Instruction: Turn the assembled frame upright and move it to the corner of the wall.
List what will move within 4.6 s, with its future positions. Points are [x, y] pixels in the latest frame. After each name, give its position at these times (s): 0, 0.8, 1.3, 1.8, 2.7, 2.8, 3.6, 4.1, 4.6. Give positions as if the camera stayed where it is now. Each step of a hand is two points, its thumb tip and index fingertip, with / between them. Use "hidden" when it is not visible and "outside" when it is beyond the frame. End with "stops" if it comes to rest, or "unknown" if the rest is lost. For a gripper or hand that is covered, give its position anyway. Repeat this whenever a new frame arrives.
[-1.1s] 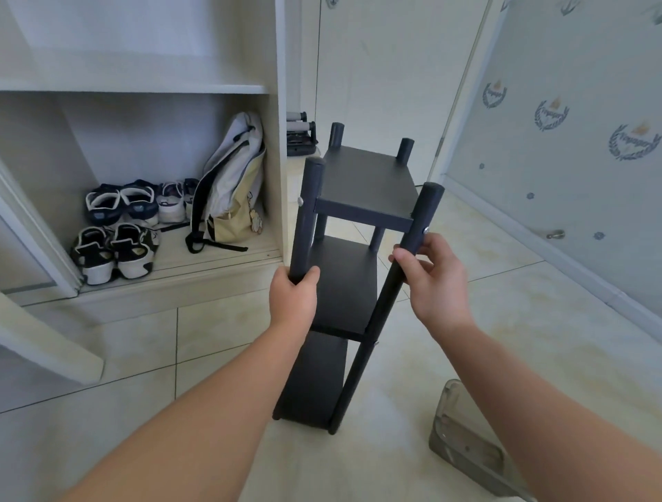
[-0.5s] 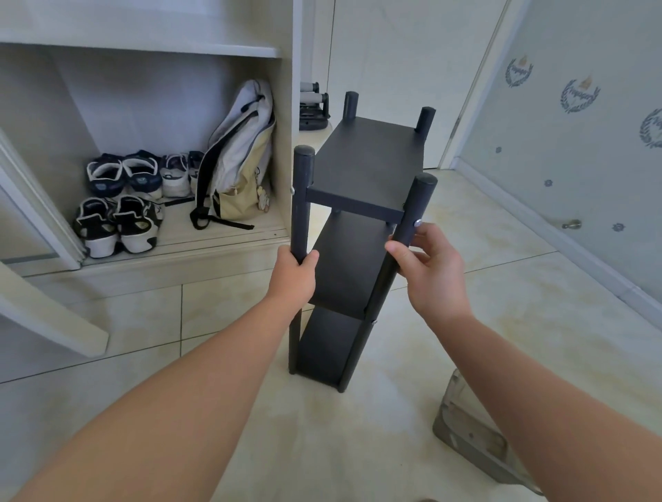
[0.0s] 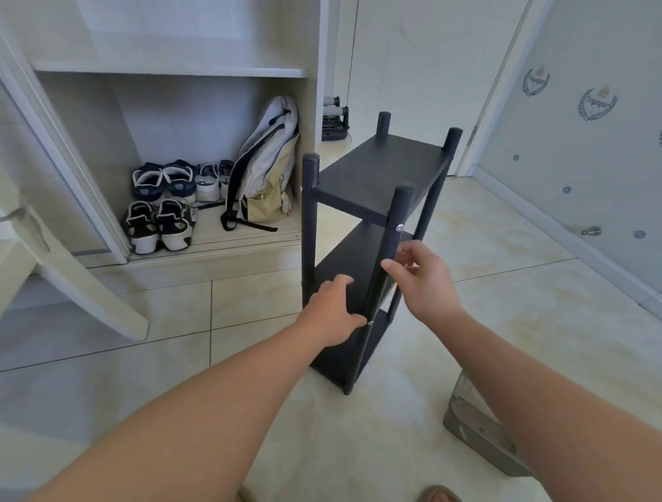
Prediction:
black three-tier shelf rack: [362, 264] [350, 265] [333, 255] [338, 248] [338, 248] [338, 248] [338, 248] [344, 259] [346, 241]
left hand: [362, 316]/[349, 276] [297, 281]/[290, 265] [267, 256]/[265, 250] [328, 308]/[308, 280] [333, 307]/[301, 273] [343, 260]/[303, 229] [300, 94]/[270, 100] [288, 148]/[268, 167] [289, 113]/[270, 137]
right hand: [383, 258]/[391, 253] [424, 265]/[450, 245] [399, 247]/[403, 248] [384, 295]/[397, 264] [381, 319]/[379, 277] [405, 277]/[397, 239] [439, 115]/[437, 109] [411, 159]/[429, 171] [426, 124]/[423, 146]

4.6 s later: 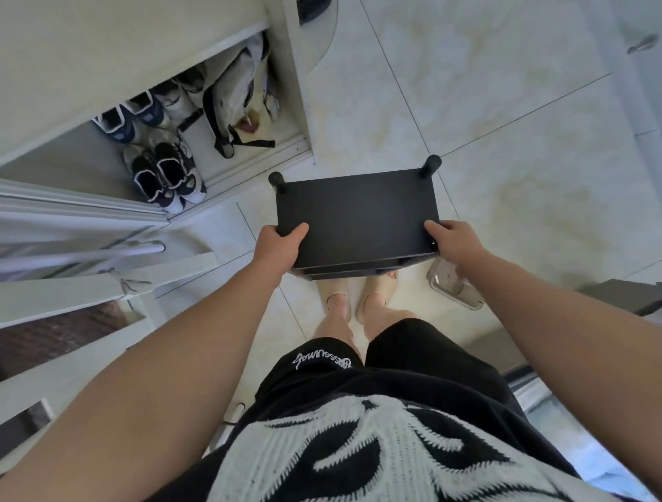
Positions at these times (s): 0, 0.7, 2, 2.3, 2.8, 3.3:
black three-tier shelf rack: [357, 225] [459, 135] outside outside outside outside
left hand: [302, 224]/[287, 230] [452, 86]/[420, 86] outside outside outside outside
right hand: [426, 223]/[421, 234] [605, 126]/[598, 131] outside outside outside outside

